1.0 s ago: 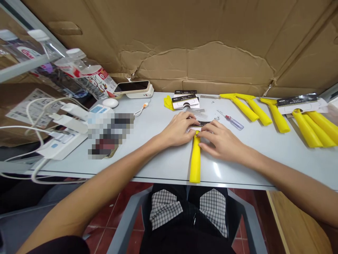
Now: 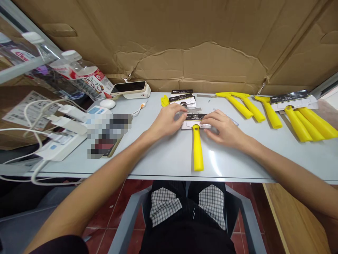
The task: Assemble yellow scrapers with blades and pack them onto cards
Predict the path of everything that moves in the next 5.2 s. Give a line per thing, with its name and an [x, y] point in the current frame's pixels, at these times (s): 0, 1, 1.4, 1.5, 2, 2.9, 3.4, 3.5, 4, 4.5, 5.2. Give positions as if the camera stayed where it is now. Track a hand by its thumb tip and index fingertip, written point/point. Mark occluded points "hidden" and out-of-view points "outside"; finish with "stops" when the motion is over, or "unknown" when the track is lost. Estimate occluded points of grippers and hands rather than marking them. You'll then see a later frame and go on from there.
yellow scraper with packaging card: [197, 140] [199, 137] [199, 137] [199, 137] [199, 137] [222, 154] [273, 154] [294, 142] [318, 108] [311, 114] [306, 114]
left hand: [185, 116]/[188, 114] [184, 142]/[182, 126] [184, 143]/[182, 127] [184, 142]/[182, 127] [184, 143]/[181, 127] [154, 135]/[152, 128] [155, 137]/[153, 129] [158, 139]/[157, 132] [161, 143]/[164, 139] stops
right hand: [206, 129]/[199, 127] [209, 141]/[214, 125] [210, 140]/[214, 126] [210, 140]/[214, 126] [211, 131]/[210, 131] [217, 148]/[210, 141] [270, 146]/[257, 137] [287, 135]/[274, 126] [310, 103]/[311, 95] [296, 109]/[298, 102] [295, 105]/[298, 100]

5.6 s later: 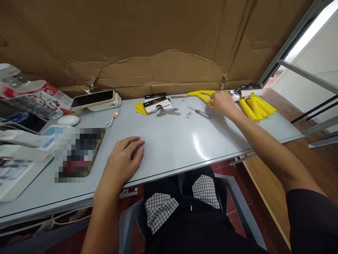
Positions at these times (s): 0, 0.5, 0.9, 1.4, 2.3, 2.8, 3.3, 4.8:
yellow T-shaped scraper handle: [205, 99] [198, 98] [173, 116] [177, 138] [176, 145] stops
yellow plastic clamp plate: [140, 107] [140, 107] [140, 107] [140, 107] [140, 107] [140, 107] [141, 114] [135, 118]
yellow plastic clamp plate: [140, 111] [140, 111] [140, 111] [140, 111] [140, 111] [140, 111] [141, 117] [144, 128]
left hand: [142, 147]/[145, 144] [142, 147]/[145, 144] [147, 106]/[148, 105] [165, 121]/[168, 118] [156, 113]/[158, 111] [131, 103]/[135, 99] [142, 119]/[145, 107] [113, 99]/[126, 100]
right hand: [210, 103]/[211, 102] [199, 99]/[201, 101] [174, 118]/[177, 117] [173, 120]/[173, 117] [190, 113]/[192, 113] [203, 112]/[201, 110] [202, 108]/[201, 107] [195, 90]/[192, 99]

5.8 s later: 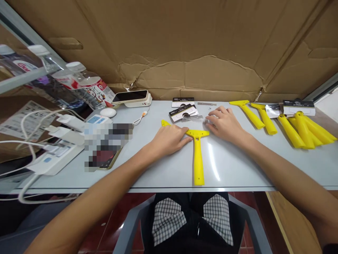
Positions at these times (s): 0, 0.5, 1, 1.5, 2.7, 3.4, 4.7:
yellow T-shaped scraper handle: [198, 156] [197, 160] [209, 157] [200, 153] [202, 154] [204, 157] [202, 158]
metal scraper blade: [195, 119] [195, 119] [197, 122] [198, 118] hidden [197, 126] [196, 128]
left hand: [191, 138]/[186, 134] [189, 137]/[187, 137] [194, 136]/[189, 134] [193, 127]/[193, 125] [195, 128]/[195, 126] [196, 130]/[196, 128] [190, 128]/[190, 130]

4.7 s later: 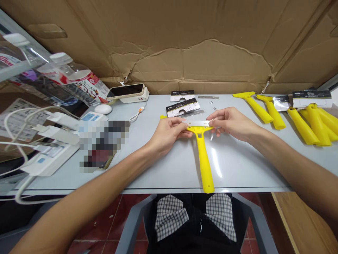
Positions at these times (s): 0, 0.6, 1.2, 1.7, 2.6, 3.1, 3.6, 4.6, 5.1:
yellow T-shaped scraper handle: [204, 157] [203, 157] [207, 153] [208, 151] [208, 152] [208, 152] [209, 153] [205, 154] [202, 155]
yellow plastic clamp plate: [163, 117] [163, 117] [163, 117] [172, 127] [178, 116] [201, 123] [201, 123] [198, 125] [198, 125]
left hand: [190, 124]/[190, 126] [190, 125]/[189, 123] [173, 116]/[172, 113] [175, 131]/[182, 128] [173, 109]/[176, 101] [190, 118]/[188, 119] [191, 119]/[188, 120] [192, 124]/[179, 119] [191, 124]/[178, 119]
right hand: [206, 125]/[207, 123] [202, 126]/[206, 124] [206, 123]/[210, 119] [206, 120]/[211, 118] [207, 121]/[210, 119] [208, 122]/[210, 119] [210, 121]/[209, 119] [205, 122]/[208, 121] [206, 116]/[209, 122]

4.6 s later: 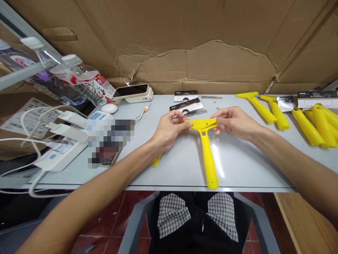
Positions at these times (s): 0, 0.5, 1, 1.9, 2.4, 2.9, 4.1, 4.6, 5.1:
left hand: [195, 124]/[183, 118] [194, 123]/[181, 119] [195, 124]/[184, 120] [195, 124]/[197, 127] [193, 125]/[196, 128] [192, 125]/[194, 128] [194, 124]/[194, 129] [194, 124]/[196, 128] [196, 127]/[195, 132]
right hand: [208, 122]/[211, 121] [209, 115]/[212, 121] [209, 125]/[211, 118] [210, 126]/[211, 121] [212, 118]/[214, 117] [231, 118]/[227, 120] [209, 126]/[212, 126] [209, 128]/[210, 122] [208, 128]/[211, 121]

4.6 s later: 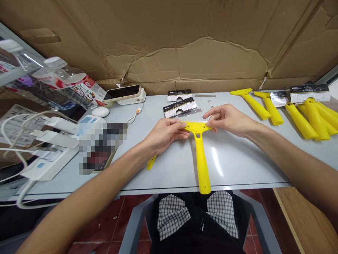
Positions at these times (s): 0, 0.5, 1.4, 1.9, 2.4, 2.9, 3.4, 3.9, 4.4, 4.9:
yellow T-shaped scraper handle: [201, 157] [204, 157] [201, 156] [204, 159] [210, 161] [213, 164] [213, 163] [212, 163] [211, 161] [209, 155]
metal scraper blade: [196, 121] [196, 122] [197, 121] [200, 123] [202, 125] [202, 128] [201, 128] [197, 128] [199, 126] [197, 122]
yellow plastic clamp plate: [197, 127] [197, 128] [197, 127] [199, 129] [204, 131] [204, 133] [204, 134] [202, 135] [202, 132] [200, 128]
small silver screw: hidden hidden hidden [214, 122] [210, 120] [198, 132] [197, 133] [196, 133] [195, 132] [193, 128]
left hand: [188, 124]/[190, 127] [190, 127]/[189, 132] [186, 126]/[186, 132] [188, 128]/[188, 134] [193, 128]/[193, 136] [197, 131]/[196, 140] [197, 132]/[196, 139] [196, 131]/[196, 138] [194, 129]/[194, 137] [191, 125]/[193, 129]
right hand: [203, 128]/[204, 121] [202, 127]/[205, 120] [218, 120]/[214, 123] [219, 126]/[216, 127] [212, 121]/[213, 122] [199, 132]/[200, 136] [207, 120]/[200, 123] [210, 130]/[194, 137] [207, 123]/[197, 124] [199, 125]/[203, 119]

